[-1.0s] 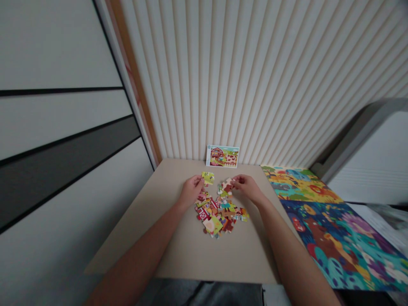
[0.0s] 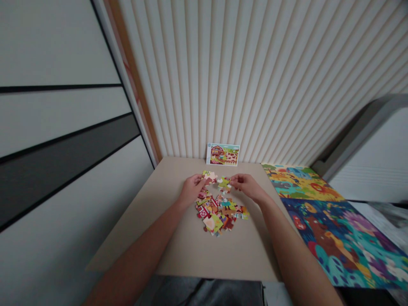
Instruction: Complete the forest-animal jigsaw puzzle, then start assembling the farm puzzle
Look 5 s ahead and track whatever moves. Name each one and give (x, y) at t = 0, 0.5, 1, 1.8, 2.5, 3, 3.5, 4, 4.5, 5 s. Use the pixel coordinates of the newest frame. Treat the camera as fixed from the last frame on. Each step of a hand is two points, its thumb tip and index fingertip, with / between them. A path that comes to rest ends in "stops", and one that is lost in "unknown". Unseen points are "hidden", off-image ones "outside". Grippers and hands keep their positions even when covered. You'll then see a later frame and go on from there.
cream and pink puzzle piece: (211, 176) (213, 177) (215, 177) (211, 176) (211, 175) (207, 173) (199, 172) (201, 172) stops
green and white puzzle piece: (223, 183) (218, 180) (231, 168) (244, 177) hidden hidden hidden hidden hidden hidden
brown and cream puzzle piece: hidden hidden (225, 188) (225, 186) (242, 178) hidden hidden hidden hidden hidden
pale blue puzzle piece: hidden hidden hidden hidden (224, 187) (223, 188) (234, 179) (231, 183) stops
pink and green puzzle piece: hidden hidden hidden hidden hidden hidden (201, 194) (204, 191) (233, 172) (238, 178)
left hand: (208, 179)/(207, 180) (213, 182)/(211, 183) (211, 180)/(210, 182) (209, 178)/(207, 179) (209, 178)/(206, 179) (205, 175)/(203, 177) (199, 173)/(196, 175) (200, 174)/(198, 175) stops
right hand: (229, 182)/(230, 183) (225, 179)/(224, 182) (238, 171)/(236, 171) (226, 192)/(228, 187) (247, 174)/(248, 172) (224, 192)/(226, 185) (239, 176)/(238, 172) (209, 192)/(210, 191) (237, 173)/(238, 173) (205, 195)/(207, 191)

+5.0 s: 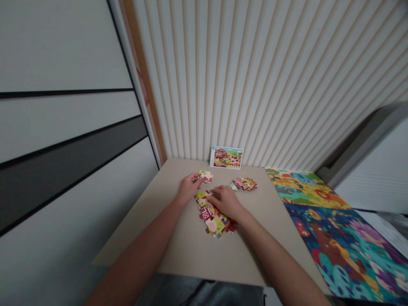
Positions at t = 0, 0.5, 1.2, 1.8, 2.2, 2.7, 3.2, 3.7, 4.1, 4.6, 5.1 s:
cow-spotted puzzle piece: hidden (206, 192) (216, 180) (241, 183) (241, 183) hidden hidden hidden hidden hidden hidden
green and cream puzzle piece: hidden hidden hidden (199, 224) (197, 224) (211, 189) (211, 182) (206, 181) hidden hidden hidden
brown and green puzzle piece: hidden hidden hidden hidden hidden hidden (207, 202) (207, 202) (213, 186) (216, 184) (217, 181)
left hand: (205, 177)/(203, 178) (204, 177)/(203, 178) (210, 181)/(209, 181) (206, 178)/(205, 179) (207, 178)/(205, 179) (209, 179)/(208, 180) (208, 180)/(208, 179) (206, 177)/(205, 178) (207, 178)/(206, 178) (209, 179)/(209, 179) (214, 183)/(211, 181)
right hand: (208, 196)/(209, 193) (210, 197)/(213, 195) (222, 183)/(223, 181) (245, 176)/(244, 175) (199, 227)/(196, 214) (215, 186)/(218, 187) (215, 188)/(217, 186) (211, 198)/(213, 197) (220, 183)/(220, 186) (223, 181)/(222, 181) (224, 179)/(222, 182)

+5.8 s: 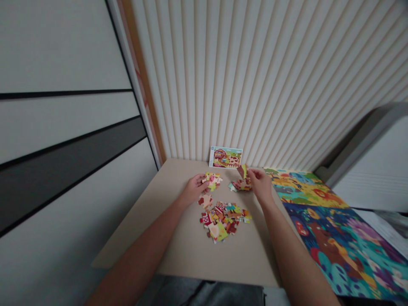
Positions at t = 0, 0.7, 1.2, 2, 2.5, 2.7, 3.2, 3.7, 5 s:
brown and green puzzle piece: (242, 171) (241, 183) (241, 183) hidden hidden hidden hidden hidden hidden
cream brown-spotted puzzle piece: (205, 201) (205, 200) (208, 197) (215, 186) (201, 181) (201, 181) (202, 181) (203, 179) hidden
teal and orange puzzle piece: hidden hidden hidden (229, 208) (228, 207) (229, 205) (230, 202) (230, 187) (203, 180)
left hand: (211, 183)/(208, 179) (198, 178)/(195, 172) (197, 181)/(197, 177) (212, 190)/(213, 183) (196, 178)/(196, 179) (196, 180)/(196, 179) (203, 187)/(200, 178) (203, 187)/(203, 174) (206, 187)/(201, 180)
right hand: (249, 170)/(247, 171) (208, 201)/(210, 194) (212, 193)/(214, 194) (219, 187)/(221, 186) (235, 214)/(233, 209) (233, 212)/(232, 205) (232, 209)/(232, 203) (232, 187)/(233, 184) (237, 213)/(236, 202)

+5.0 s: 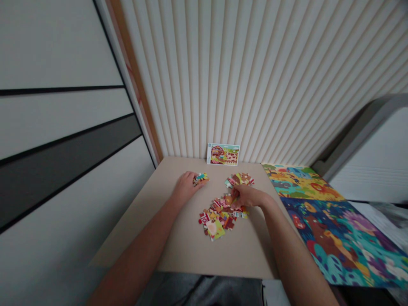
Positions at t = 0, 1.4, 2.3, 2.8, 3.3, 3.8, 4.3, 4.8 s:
yellow-green puzzle piece: (234, 201) (201, 179) (196, 175) (196, 175) hidden hidden hidden hidden
red and green barn puzzle piece: hidden (218, 205) (218, 204) (219, 187) (205, 177) (194, 174) (194, 174) hidden
red and blue striped puzzle piece: hidden hidden hidden hidden (213, 211) (213, 190) (214, 182) (212, 179)
left hand: (203, 184)/(199, 178) (201, 183)/(199, 174) (191, 179)/(192, 170) (214, 188)/(217, 183) (203, 175)/(203, 172) (188, 173)/(186, 170) (215, 192)/(217, 177) (209, 183)/(212, 172)
right hand: (234, 209)/(234, 198) (238, 174)/(241, 173) (225, 215)/(219, 202) (219, 189)/(220, 185) (222, 211)/(221, 201) (220, 195)/(218, 194) (220, 187)/(218, 184) (223, 213)/(222, 204)

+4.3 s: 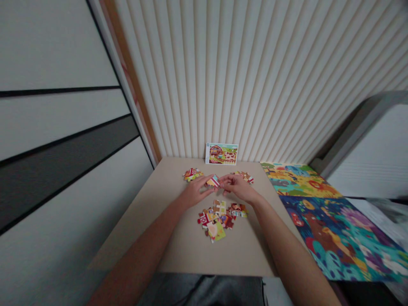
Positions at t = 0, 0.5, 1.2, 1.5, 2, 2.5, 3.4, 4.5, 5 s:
red and blue striped puzzle piece: (213, 182) (211, 179) (193, 173) (193, 175) hidden hidden hidden hidden hidden
cream and yellow puzzle piece: (219, 207) (219, 206) (220, 204) (216, 189) (225, 175) (238, 178) hidden hidden hidden
red barn-door puzzle piece: (203, 218) (203, 218) (203, 218) (203, 218) (203, 218) (203, 218) (208, 187) (216, 175) (221, 180)
peach and green puzzle piece: (216, 231) (216, 231) (216, 231) (216, 231) (216, 231) (216, 231) (217, 189) (212, 193) (214, 189)
left hand: (214, 191)/(216, 177) (209, 183)/(211, 172) (189, 175)/(189, 170) (189, 176)/(188, 173) (201, 179)/(203, 179) (208, 188)/(210, 189) (214, 192)/(216, 181) (214, 188)/(213, 183) (215, 186)/(215, 180)
right hand: (219, 186)/(217, 183) (223, 213)/(221, 204) (224, 211)/(223, 201) (220, 188)/(221, 186) (231, 173)/(228, 171) (220, 207)/(217, 200) (216, 184)/(219, 182) (221, 178)/(222, 184) (221, 183)/(226, 191)

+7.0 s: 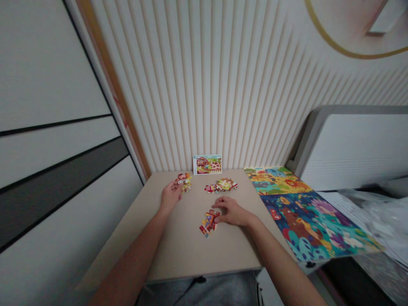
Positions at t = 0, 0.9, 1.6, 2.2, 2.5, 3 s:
red and orange puzzle piece: (212, 217) (213, 206) (192, 190) hidden hidden hidden
red, orange and blue puzzle piece: (207, 227) (207, 227) (206, 227) (216, 194) (216, 190) hidden
pile of farm puzzle pieces: (222, 185) (222, 185) (222, 185) (222, 185) (219, 187) (211, 201)
left hand: (184, 184)/(183, 188) (168, 189)/(170, 189) (193, 188)/(195, 185) (178, 187)/(176, 181) (208, 203)/(208, 187) (209, 213)/(210, 191)
right hand: (215, 224)/(212, 209) (215, 203)/(213, 201) (209, 233)/(204, 215) (216, 197)/(216, 193) (224, 182)/(227, 175) (215, 196)/(215, 185)

